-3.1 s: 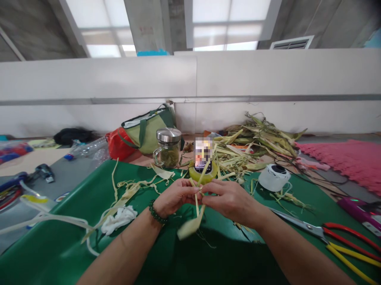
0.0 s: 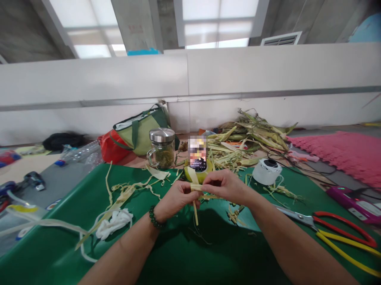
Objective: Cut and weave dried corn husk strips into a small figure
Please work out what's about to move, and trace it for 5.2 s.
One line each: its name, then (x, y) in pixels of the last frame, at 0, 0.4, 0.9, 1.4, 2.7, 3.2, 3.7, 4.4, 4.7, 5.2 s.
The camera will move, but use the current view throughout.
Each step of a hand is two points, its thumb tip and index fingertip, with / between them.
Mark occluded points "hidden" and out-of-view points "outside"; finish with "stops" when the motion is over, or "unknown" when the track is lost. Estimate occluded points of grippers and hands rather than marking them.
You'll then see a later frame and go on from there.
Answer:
pale corn husk strip weaving piece: (196, 188) (196, 188) (197, 192) (196, 190) (195, 203) (197, 183) (195, 179) (196, 167) (193, 173) (197, 179)
left hand: (207, 193)/(203, 199) (205, 194)/(202, 199) (206, 201)/(201, 206) (202, 201)/(200, 203) unknown
right hand: (200, 188)/(204, 194) (204, 188)/(208, 195) (203, 190)/(205, 196) (200, 194)/(205, 199) (194, 187)/(190, 189) (198, 177)/(203, 186) (207, 169)/(211, 180) (218, 159)/(221, 171) (207, 166)/(211, 177) (198, 169)/(202, 179)

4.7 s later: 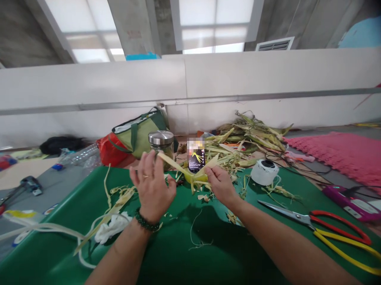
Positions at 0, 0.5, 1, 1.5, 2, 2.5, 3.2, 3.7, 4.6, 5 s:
pale corn husk strip weaving piece: (192, 175) (196, 180) (195, 179) (194, 182) (194, 185) (199, 190) (200, 194) (200, 185) (197, 193) (196, 192)
left hand: (167, 174)/(163, 158) (197, 186)/(193, 195) (197, 187)/(196, 172) (195, 187)/(192, 187) (202, 190)/(199, 195) (204, 210)/(199, 210) (204, 198)/(200, 203) (205, 190)/(202, 191) (203, 197)/(199, 205) (199, 189)/(197, 200)
right hand: (206, 167)/(209, 178) (197, 171)/(201, 180) (196, 176)/(200, 184) (197, 177)/(206, 187) (194, 184)/(199, 186) (199, 190)/(203, 194) (199, 188)/(201, 198) (195, 187)/(197, 193) (197, 187)/(204, 195) (199, 180)/(208, 192)

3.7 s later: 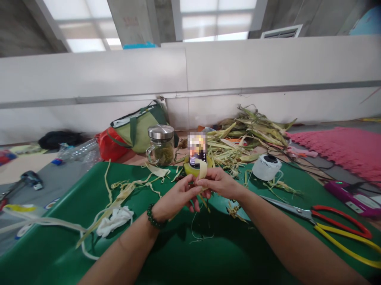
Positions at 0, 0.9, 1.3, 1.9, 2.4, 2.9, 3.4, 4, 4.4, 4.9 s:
pale corn husk strip weaving piece: (201, 180) (198, 188) (196, 187) (188, 177) (190, 176) (187, 181) (189, 181) (192, 182) (195, 183) (195, 181)
left hand: (207, 185)/(203, 186) (204, 192)/(200, 200) (200, 184)/(198, 195) (194, 171)/(192, 175) (198, 177)/(193, 176) (190, 168)/(193, 180) (196, 175)/(195, 184) (199, 177)/(197, 182) (204, 181)/(202, 182) (199, 176)/(198, 183)
right hand: (196, 182)/(197, 187) (198, 182)/(204, 190) (200, 175)/(208, 187) (196, 180)/(200, 181) (197, 183)/(200, 187) (202, 182)/(204, 186) (204, 182)/(202, 186) (195, 185)/(196, 185) (195, 175)/(199, 179) (200, 169)/(204, 176)

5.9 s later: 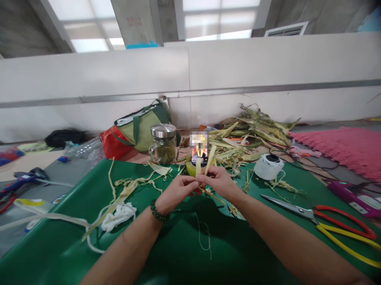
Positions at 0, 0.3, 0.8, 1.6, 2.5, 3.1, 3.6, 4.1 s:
pale corn husk strip weaving piece: (200, 179) (199, 185) (199, 172) (198, 179) (198, 184) (200, 188) (200, 186) (205, 185)
left hand: (204, 182)/(206, 188) (203, 181)/(203, 189) (200, 178)/(195, 179) (202, 179)/(204, 179) (204, 178)/(202, 188) (206, 186)/(205, 184) (207, 186)/(204, 183) (202, 175)/(202, 176)
right hand: (196, 177)/(198, 181) (199, 173)/(202, 180) (206, 161)/(208, 167) (199, 185)/(191, 186) (200, 183)/(203, 186) (208, 184)/(210, 187) (204, 187)/(198, 176) (205, 187)/(208, 189)

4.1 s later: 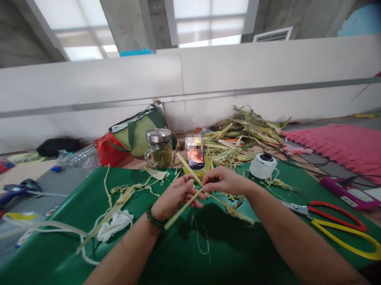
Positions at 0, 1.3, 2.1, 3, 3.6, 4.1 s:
pale corn husk strip weaving piece: (201, 188) (196, 188) (198, 193) (197, 194) (191, 185) (185, 183)
left hand: (198, 179)/(198, 179) (204, 184)/(203, 192) (206, 189)/(203, 193) (207, 191)/(204, 194) (201, 179)/(201, 186) (194, 179)/(197, 178)
right hand: (201, 190)/(204, 192) (199, 186)/(204, 182) (205, 178)/(205, 178) (207, 170)/(207, 171) (194, 192)/(193, 194) (196, 188)/(186, 187)

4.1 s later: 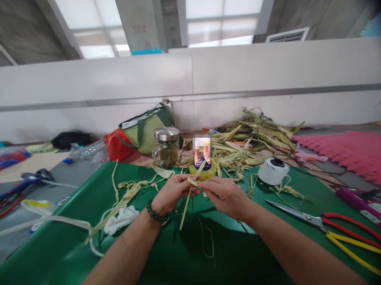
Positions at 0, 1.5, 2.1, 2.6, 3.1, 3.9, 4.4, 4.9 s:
pale corn husk strip weaving piece: (193, 183) (193, 180) (196, 182) (199, 183) (201, 186) stops
left hand: (202, 179)/(205, 179) (202, 177)/(203, 176) (204, 183)/(206, 181) (205, 184)/(206, 181) (207, 188)/(208, 188) (205, 193)/(210, 188) (207, 192)/(209, 187) (206, 186)/(208, 186)
right hand: (204, 189)/(194, 187) (203, 186)/(201, 187) (204, 208)/(189, 203) (201, 187)/(208, 190) (210, 181)/(215, 183) (193, 204)/(192, 204) (194, 202)/(190, 203) (202, 180)/(207, 186)

